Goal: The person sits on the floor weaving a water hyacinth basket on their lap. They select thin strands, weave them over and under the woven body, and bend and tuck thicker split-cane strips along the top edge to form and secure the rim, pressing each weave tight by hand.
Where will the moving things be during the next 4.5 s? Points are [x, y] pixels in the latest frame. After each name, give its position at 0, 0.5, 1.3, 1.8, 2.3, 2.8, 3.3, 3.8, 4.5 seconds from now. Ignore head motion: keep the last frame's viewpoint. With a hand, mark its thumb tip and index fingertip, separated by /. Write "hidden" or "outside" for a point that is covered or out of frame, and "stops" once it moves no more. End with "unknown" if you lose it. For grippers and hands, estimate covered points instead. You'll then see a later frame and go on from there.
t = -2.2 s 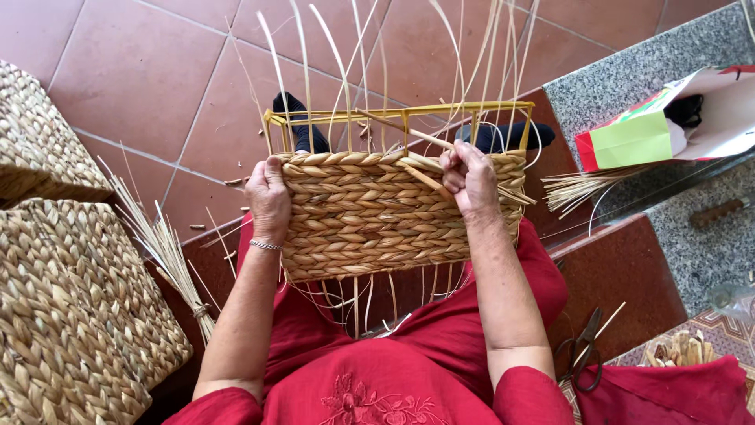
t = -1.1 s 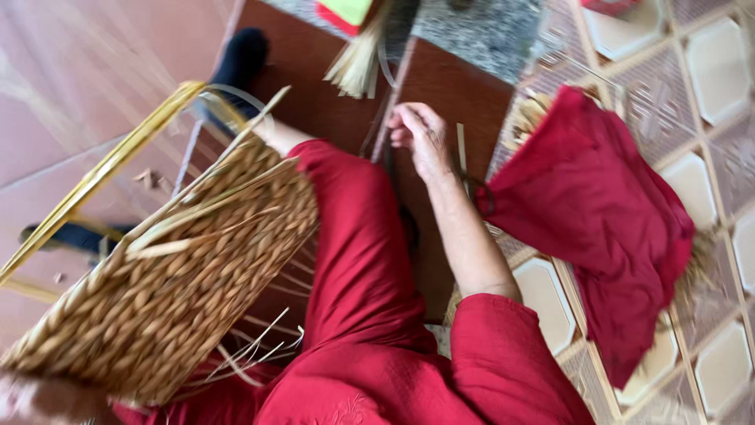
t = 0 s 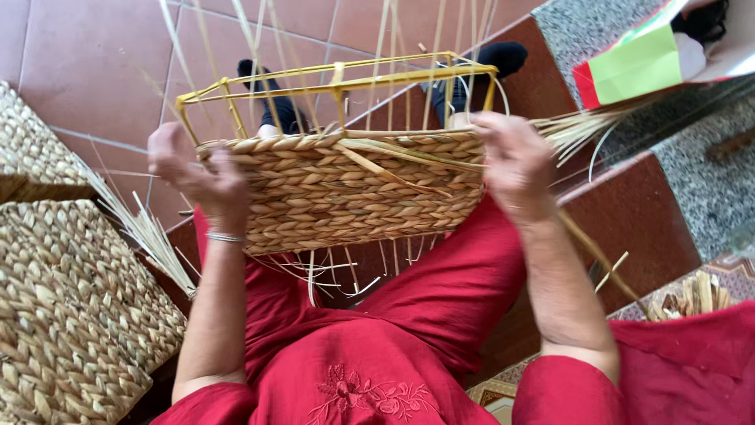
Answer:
long water hyacinth strand: [593, 249] [573, 201] [561, 208] [563, 231] [534, 228] [509, 226] [486, 223] [454, 197] [480, 212]
left hand: [210, 145]/[174, 130] [359, 168]/[370, 143] [355, 153]/[361, 142] [366, 145]/[377, 123] [393, 150]/[376, 139] [371, 149]/[372, 139] [377, 121]/[369, 114] [378, 120]/[367, 113] [372, 124]/[364, 83]
right hand: [481, 131]/[479, 121] [391, 137]/[389, 125] [376, 138]/[381, 126] [411, 143]/[418, 135] [408, 130]/[424, 128] [400, 139]/[418, 130] [405, 150]/[428, 146] [433, 160]/[444, 157] [407, 175]/[426, 163]

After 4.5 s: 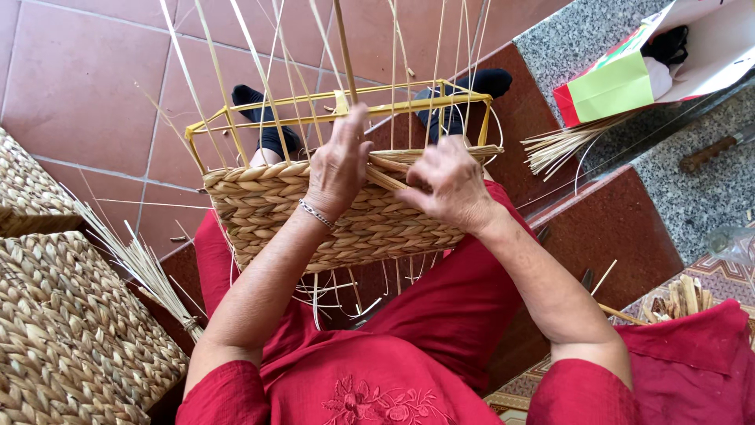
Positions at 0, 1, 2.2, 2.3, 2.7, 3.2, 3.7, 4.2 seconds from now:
left hand: [365, 146]/[357, 108] [403, 166]/[386, 165] [386, 141]/[389, 133] [385, 145]/[392, 134] [383, 159]/[405, 146] [396, 172]/[399, 163] [406, 155]/[409, 120] [400, 166]/[396, 166]
right hand: [401, 193]/[419, 181] [454, 143]/[466, 140] [418, 190]/[442, 166] [415, 209]/[440, 179] [426, 211]/[430, 187] [421, 140]/[427, 142] [436, 159]/[429, 155] [410, 153]/[436, 150]

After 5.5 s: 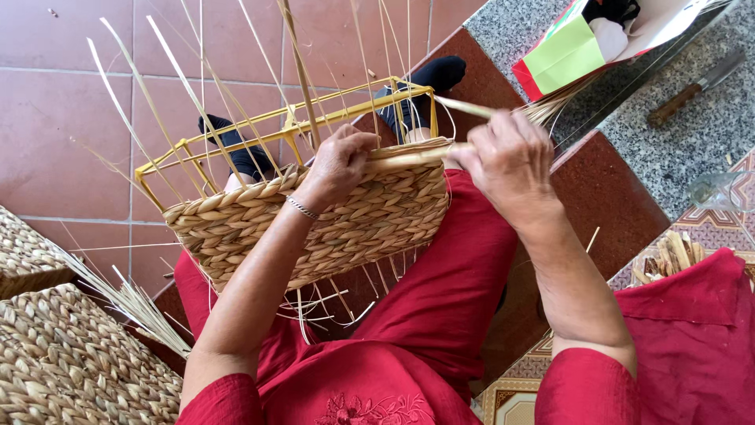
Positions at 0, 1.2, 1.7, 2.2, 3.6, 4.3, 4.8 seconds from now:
left hand: [367, 147]/[377, 138] [374, 164]/[373, 160] [374, 142]/[359, 114] [366, 174]/[387, 144] [389, 157]/[384, 152] [367, 146]/[366, 140] [366, 152]/[359, 145]
right hand: [450, 151]/[474, 143] [385, 143]/[410, 132] [407, 158]/[417, 152] [419, 159]/[425, 149] [398, 144]/[422, 142] [548, 198]/[549, 205] [674, 253]/[691, 247]

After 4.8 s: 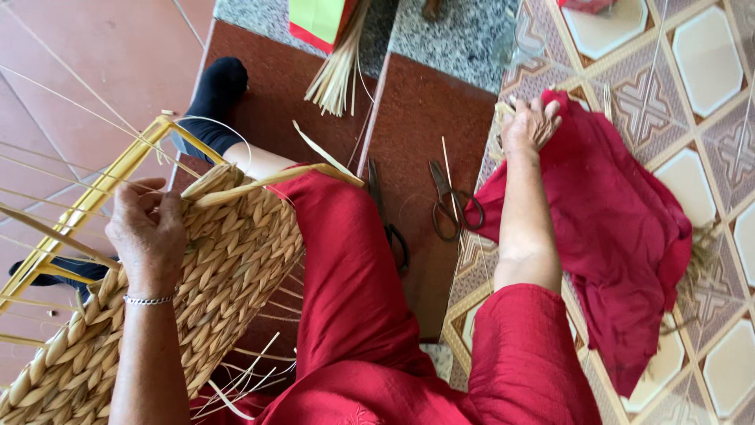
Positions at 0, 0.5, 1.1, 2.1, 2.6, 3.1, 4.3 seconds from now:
woven basket with yellow frame: [165, 289] [149, 291] [159, 299] stops
long water hyacinth strand: hidden [459, 134] [356, 105] [365, 107] [364, 106] [348, 117] [356, 125]
left hand: [172, 191]/[159, 189] [185, 189]/[173, 184] [198, 199]/[192, 200] [197, 159]/[198, 144] [211, 184]/[210, 159] [185, 150]/[192, 150] [204, 151]/[203, 138]
right hand: [503, 105]/[511, 92] [371, 95]/[370, 92] [200, 174]/[213, 162] [266, 162]/[266, 153] [164, 128]/[149, 111] [264, 102]/[276, 89] [314, 55]/[355, 56]

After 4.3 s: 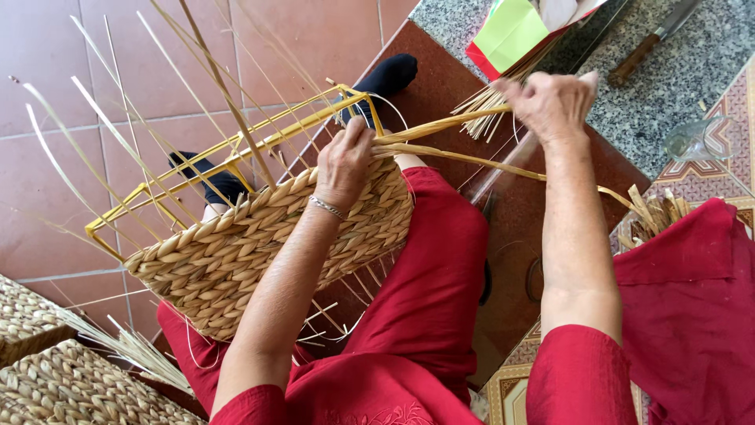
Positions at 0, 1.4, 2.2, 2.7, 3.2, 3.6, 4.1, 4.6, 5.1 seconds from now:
woven basket with yellow frame: [277, 242] [277, 237] [275, 239] [273, 241] [273, 238] [276, 231] [277, 224] stops
long water hyacinth strand: [507, 168] [549, 77] [415, 54] [406, 21] [362, 28] [342, 32] [335, 5] [285, 57] [247, 121]
left hand: [363, 136]/[370, 126] [369, 136]/[362, 132] [367, 142]/[350, 116] [375, 144]/[371, 138] [360, 160]/[365, 139] [232, 239]/[237, 225] [333, 99]/[304, 63] [318, 107]/[323, 111] [276, 117]/[273, 127]
right hand: [491, 88]/[528, 102] [428, 78]/[430, 84] [367, 133]/[376, 123] [368, 109]/[354, 107] [369, 106]/[366, 105] [380, 104]/[380, 102] [382, 101]/[372, 107] [391, 97]/[384, 108] [426, 76]/[411, 98]

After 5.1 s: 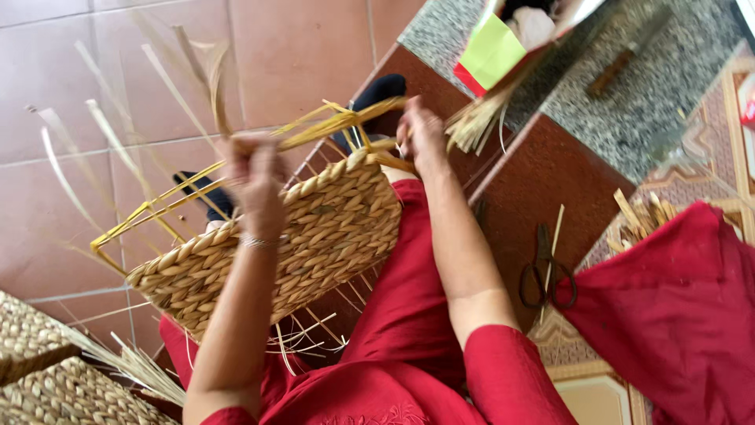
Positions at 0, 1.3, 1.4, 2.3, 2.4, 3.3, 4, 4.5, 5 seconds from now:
woven basket with yellow frame: [274, 238] [280, 225] [275, 221] [295, 193] [297, 193] [249, 245] stops
long water hyacinth strand: [242, 142] [474, 77] [494, 73] [454, 75] [456, 72] [539, 115] stops
thin split-cane strip: hidden hidden hidden [204, 317] [188, 326] [169, 266] [204, 317] [191, 326] [193, 349]
left hand: [271, 138]/[269, 146] [160, 253]/[162, 243] [164, 246]/[169, 239] [238, 344]/[233, 352] [232, 349]/[230, 348] [156, 270]/[158, 266] [284, 260]/[278, 250] [298, 262]/[288, 253] [297, 271]/[294, 261]
right hand: [414, 94]/[401, 115] [383, 114]/[383, 110] [382, 106]/[386, 104] [382, 76]/[370, 76] [382, 75]/[369, 74] [329, 213]/[318, 202] [326, 234]/[322, 231] [331, 242]/[324, 241] [335, 242]/[322, 246]

